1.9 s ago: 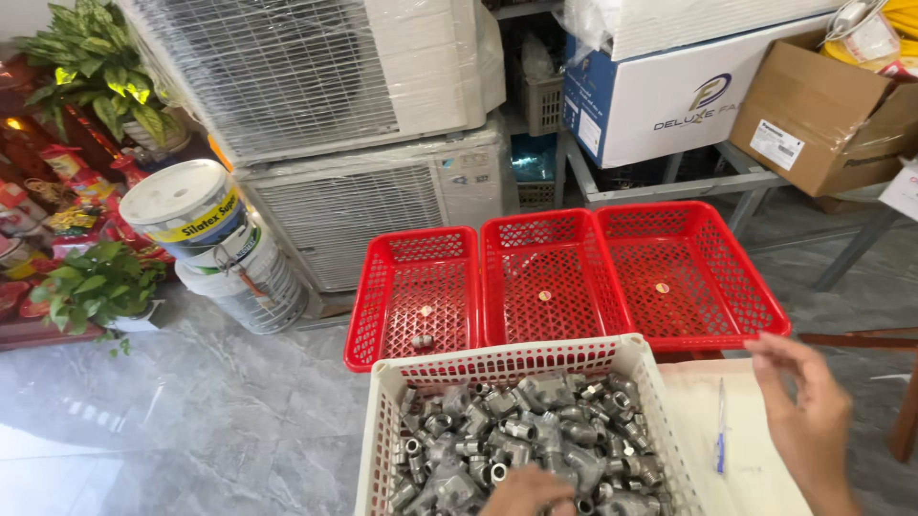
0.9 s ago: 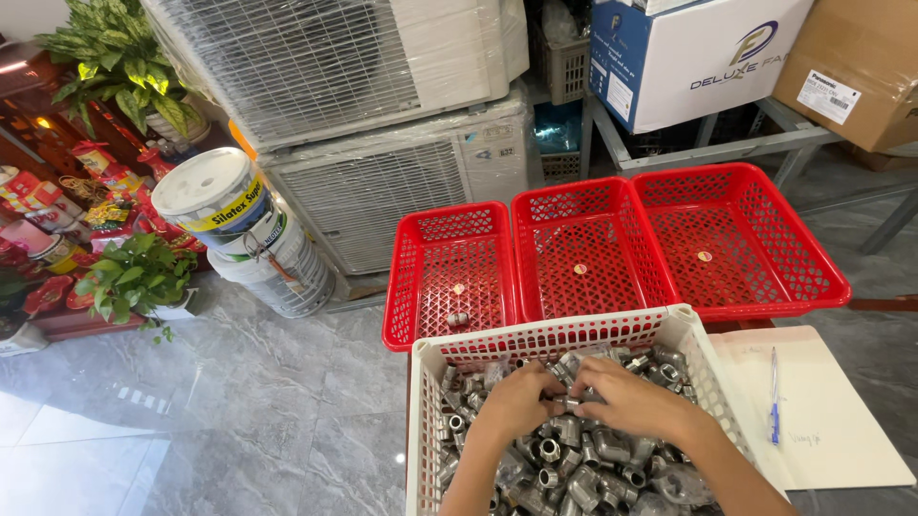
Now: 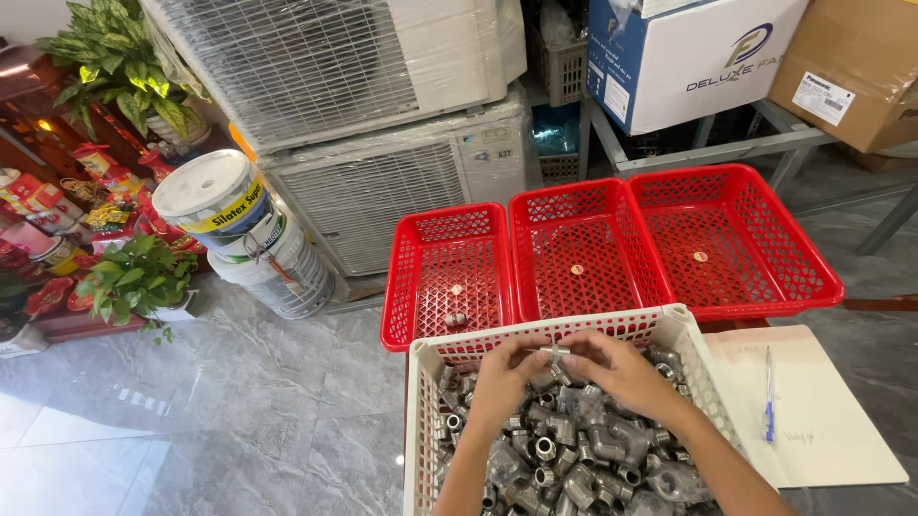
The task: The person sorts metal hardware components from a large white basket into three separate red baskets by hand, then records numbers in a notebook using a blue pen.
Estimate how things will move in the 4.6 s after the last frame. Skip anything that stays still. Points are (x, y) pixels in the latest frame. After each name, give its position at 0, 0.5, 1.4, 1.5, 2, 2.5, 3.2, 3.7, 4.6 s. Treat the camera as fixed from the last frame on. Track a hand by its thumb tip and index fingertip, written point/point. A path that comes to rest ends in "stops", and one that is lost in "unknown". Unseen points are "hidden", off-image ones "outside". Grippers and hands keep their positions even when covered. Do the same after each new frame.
small steel threaded fitting: (555, 353) (562, 335) (549, 331) (550, 329) (547, 333) (552, 338) (557, 338) (565, 336) (556, 346)
left hand: (547, 356)/(551, 346) (563, 357)/(553, 335) (556, 349)/(543, 315) (556, 348)/(546, 316) (530, 330)/(566, 346) (549, 343)/(549, 323) (563, 349)/(556, 319) (574, 356)/(564, 327) (565, 349)/(562, 328)
right hand: (569, 364)/(559, 352) (580, 343)/(576, 318) (565, 340)/(556, 315) (566, 340)/(556, 315) (564, 342)/(567, 330) (563, 345)/(554, 344) (568, 339)/(570, 339) (573, 334)/(577, 336) (567, 337)/(564, 345)

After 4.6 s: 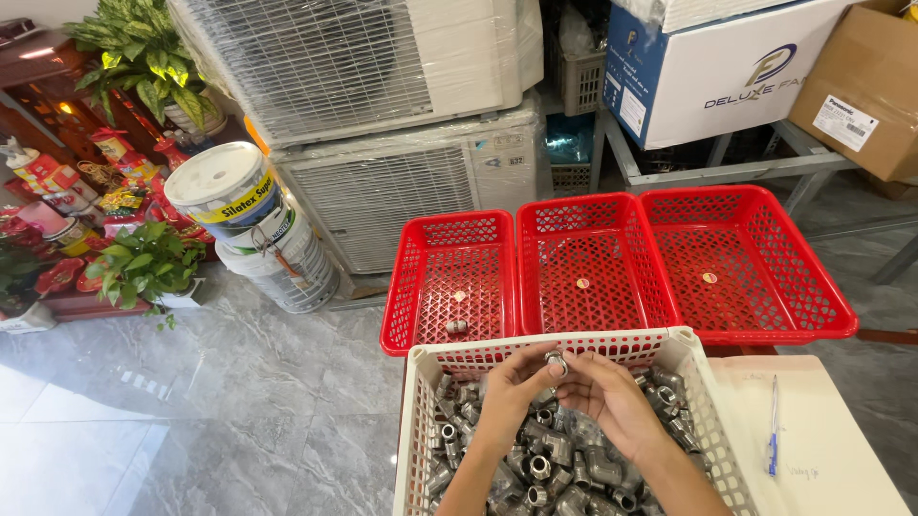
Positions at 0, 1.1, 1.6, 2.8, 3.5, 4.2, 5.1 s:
small steel threaded fitting: (555, 365) (467, 315) stops
left hand: (563, 372)/(562, 349) (486, 273)/(478, 268) (503, 384)/(512, 372) (510, 384)/(514, 380) (541, 374)/(538, 357) (566, 382)/(564, 356) (551, 381)/(545, 357)
right hand: (567, 358)/(563, 366) (565, 366)/(563, 372) (559, 379)/(556, 379) (555, 389)/(553, 395) (568, 359)/(552, 355) (577, 360)/(561, 358) (565, 367)/(546, 357)

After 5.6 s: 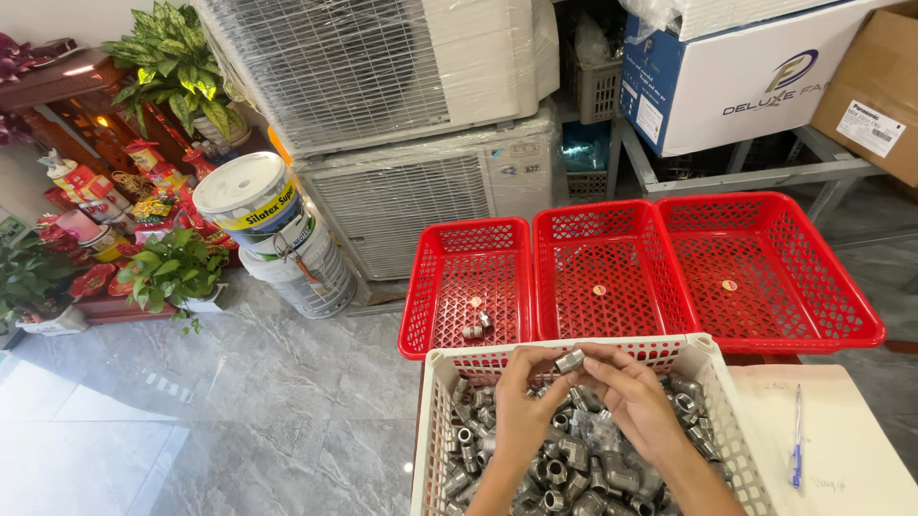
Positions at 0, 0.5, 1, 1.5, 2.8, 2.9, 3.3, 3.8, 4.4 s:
small steel threaded fitting: (569, 361) (565, 362) (559, 355) (560, 363) (475, 316) stops
left hand: (576, 377)/(564, 359) (576, 380)/(567, 362) (565, 366)/(561, 352) (553, 357)/(566, 383) (470, 302)/(465, 301) (470, 297)/(461, 296) (542, 338)/(531, 334) (585, 424)/(571, 399) (584, 413)/(578, 405)
right hand: (592, 369)/(581, 353) (589, 372)/(586, 351) (589, 370)/(577, 352) (566, 382)/(561, 357) (614, 348)/(605, 344) (616, 348)/(606, 345) (634, 351)/(625, 340) (662, 386)/(654, 395) (598, 410)/(591, 394)

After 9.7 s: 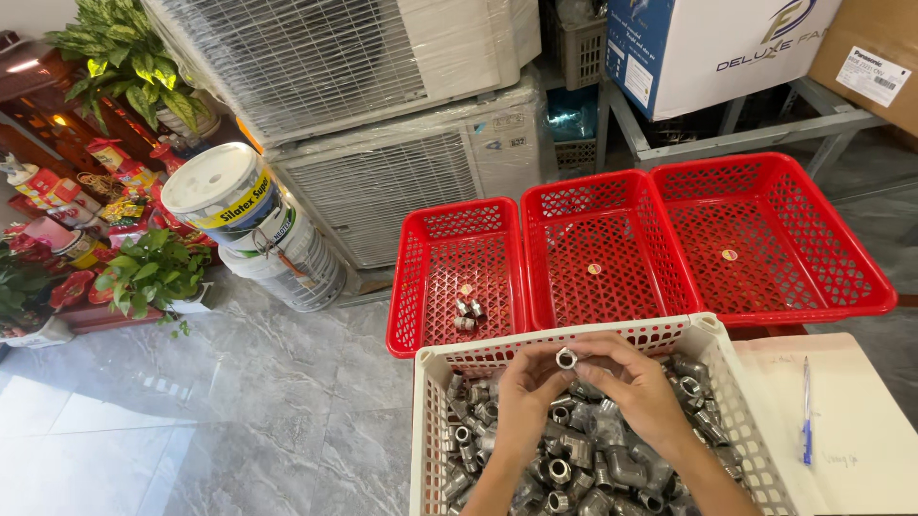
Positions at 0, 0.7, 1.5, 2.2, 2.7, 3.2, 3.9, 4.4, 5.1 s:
small steel threaded fitting: (567, 358) (570, 357) (578, 360) (580, 363) (519, 334) (501, 330) (480, 326) stops
small steel threaded fitting: hidden hidden hidden hidden hidden hidden hidden (522, 422) (561, 358)
left hand: (576, 377)/(566, 354) (563, 363)/(563, 347) (583, 382)/(578, 348) (579, 378)/(570, 352) (526, 334)/(518, 318) (486, 307)/(479, 313) (518, 393)/(512, 382) (497, 435)/(493, 417) (578, 375)/(569, 353)
right hand: (583, 373)/(571, 351) (584, 377)/(579, 346) (591, 377)/(581, 353) (599, 366)/(586, 360) (588, 375)/(577, 373) (585, 369)/(581, 372) (552, 403)/(548, 396) (532, 437)/(533, 427) (579, 366)/(562, 349)

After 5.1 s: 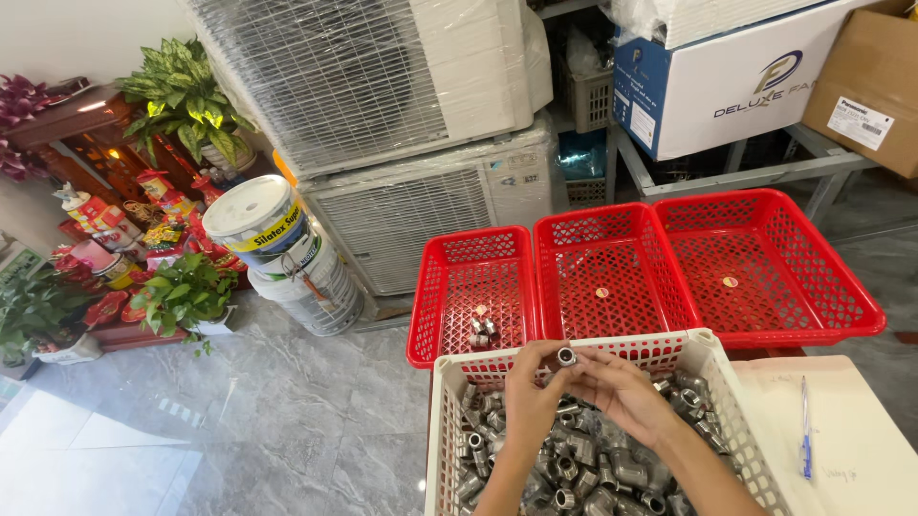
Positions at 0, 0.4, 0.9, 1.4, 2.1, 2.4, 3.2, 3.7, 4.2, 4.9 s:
small steel threaded fitting: (567, 357) (579, 369) (575, 357) (566, 352) (570, 362) (563, 361) (563, 374) (491, 316) (496, 338) (496, 338)
left hand: (581, 369)/(573, 349) (585, 377)/(583, 359) (581, 370)/(571, 351) (577, 370)/(571, 349) (561, 360)/(577, 367) (546, 353)/(576, 379) (557, 359)/(572, 369) (502, 316)/(493, 307) (488, 319)/(484, 317) (596, 403)/(593, 390)
right hand: (583, 367)/(568, 353) (589, 365)/(570, 348) (595, 364)/(592, 343) (591, 367)/(581, 347) (586, 370)/(571, 350) (580, 371)/(566, 352) (580, 375)/(570, 367) (657, 340)/(645, 329) (686, 391)/(673, 388) (677, 401)/(676, 388)

